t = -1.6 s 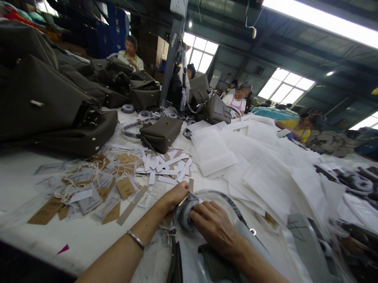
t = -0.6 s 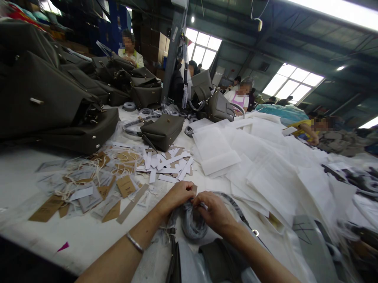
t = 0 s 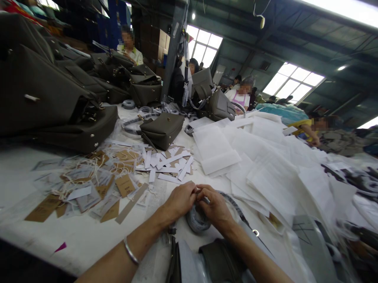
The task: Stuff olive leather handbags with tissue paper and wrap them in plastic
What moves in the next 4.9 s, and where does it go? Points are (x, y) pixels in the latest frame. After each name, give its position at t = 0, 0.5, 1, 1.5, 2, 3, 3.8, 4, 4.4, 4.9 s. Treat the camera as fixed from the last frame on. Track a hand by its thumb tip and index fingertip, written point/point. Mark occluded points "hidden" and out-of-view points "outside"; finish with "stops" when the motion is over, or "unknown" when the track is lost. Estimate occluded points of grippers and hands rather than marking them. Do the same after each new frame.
olive handbag with protective wrapping: (211, 258) (212, 259) (212, 261) (213, 259) (219, 274) outside outside outside outside outside
coiled strap in plastic wrap: (198, 218) (199, 220) (198, 218) (199, 218) (210, 224) (206, 241) (203, 242) (203, 241) (203, 241) (202, 239)
left hand: (194, 195)/(196, 196) (197, 205)/(198, 199) stops
right hand: (201, 201)/(197, 202) (202, 201)/(202, 202) (201, 204)/(201, 190) (199, 199)/(199, 201) (216, 215)/(207, 212) (221, 239)/(222, 236) (214, 229)/(205, 232) (214, 220)/(209, 226) (210, 218)/(207, 223) (207, 214)/(206, 217)

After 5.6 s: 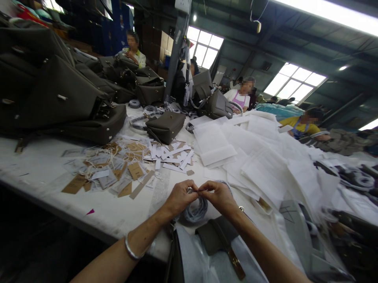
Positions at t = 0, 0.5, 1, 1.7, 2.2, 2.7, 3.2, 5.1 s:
olive handbag with protective wrapping: (210, 250) (210, 257) (211, 260) (218, 254) (223, 242) (221, 240) (220, 253) (224, 246)
coiled strap in plastic wrap: (194, 208) (201, 214) hidden hidden hidden hidden hidden hidden
left hand: (199, 195)/(199, 194) (202, 199)/(202, 201) (209, 207)/(205, 203) (211, 207)/(209, 207) (209, 199)/(203, 196) (208, 198)/(202, 194) (209, 200)/(204, 198) unknown
right hand: (200, 192)/(199, 192) (208, 204)/(202, 207) (208, 206)/(206, 208) (236, 207)/(234, 201) (341, 258)/(340, 267) (356, 277)/outside unknown

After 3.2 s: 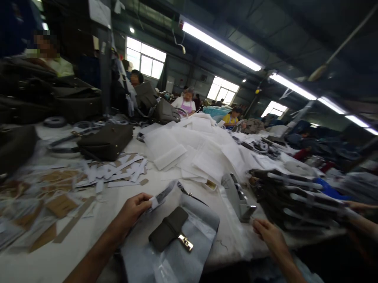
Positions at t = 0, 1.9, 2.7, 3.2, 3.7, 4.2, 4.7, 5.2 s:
olive handbag with protective wrapping: (171, 242) (173, 232) (167, 254) (163, 245) (171, 233) (183, 247) (178, 244) (177, 240)
coiled strap in plastic wrap: hidden hidden (151, 203) (148, 200) (161, 182) (168, 186) (164, 190) (161, 188)

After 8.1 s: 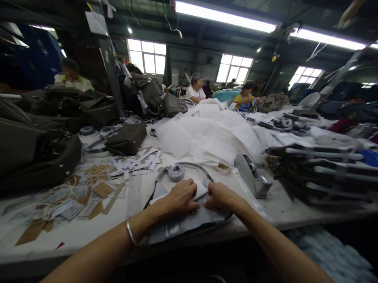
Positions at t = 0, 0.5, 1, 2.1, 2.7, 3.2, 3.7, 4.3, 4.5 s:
folded white foam sheet: (186, 193) (186, 197) (183, 203) (181, 211) (190, 213) (192, 208) stops
left hand: (197, 207)/(196, 199) (189, 202)/(198, 191) (194, 189)/(197, 187) (194, 186)/(198, 182) (166, 207)/(167, 197) (174, 211)/(168, 193) stops
right hand: (209, 207)/(209, 197) (205, 202)/(214, 202) (213, 195)/(216, 199) (189, 189)/(184, 189) (168, 204)/(172, 201) (177, 195)/(182, 196) (181, 202)/(183, 203) (180, 199)/(184, 201) (179, 198)/(183, 201)

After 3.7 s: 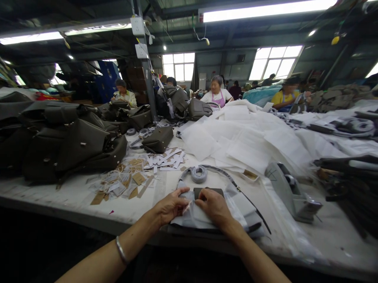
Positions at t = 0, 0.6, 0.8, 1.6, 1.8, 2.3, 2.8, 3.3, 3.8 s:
left hand: (190, 204)/(188, 190) (190, 206)/(187, 190) (191, 206)/(188, 188) (191, 211)/(193, 192) (184, 212)/(192, 190) (191, 212)/(192, 188) (187, 208)/(190, 195) (181, 205)/(188, 198) (196, 249)/(199, 211)
right hand: (199, 201)/(201, 203) (198, 198)/(202, 201) (198, 197)/(201, 200) (199, 198)/(199, 199) (200, 200)/(199, 202) (203, 207)/(199, 203) (200, 206)/(198, 205) (209, 201)/(206, 203) (212, 213)/(210, 195)

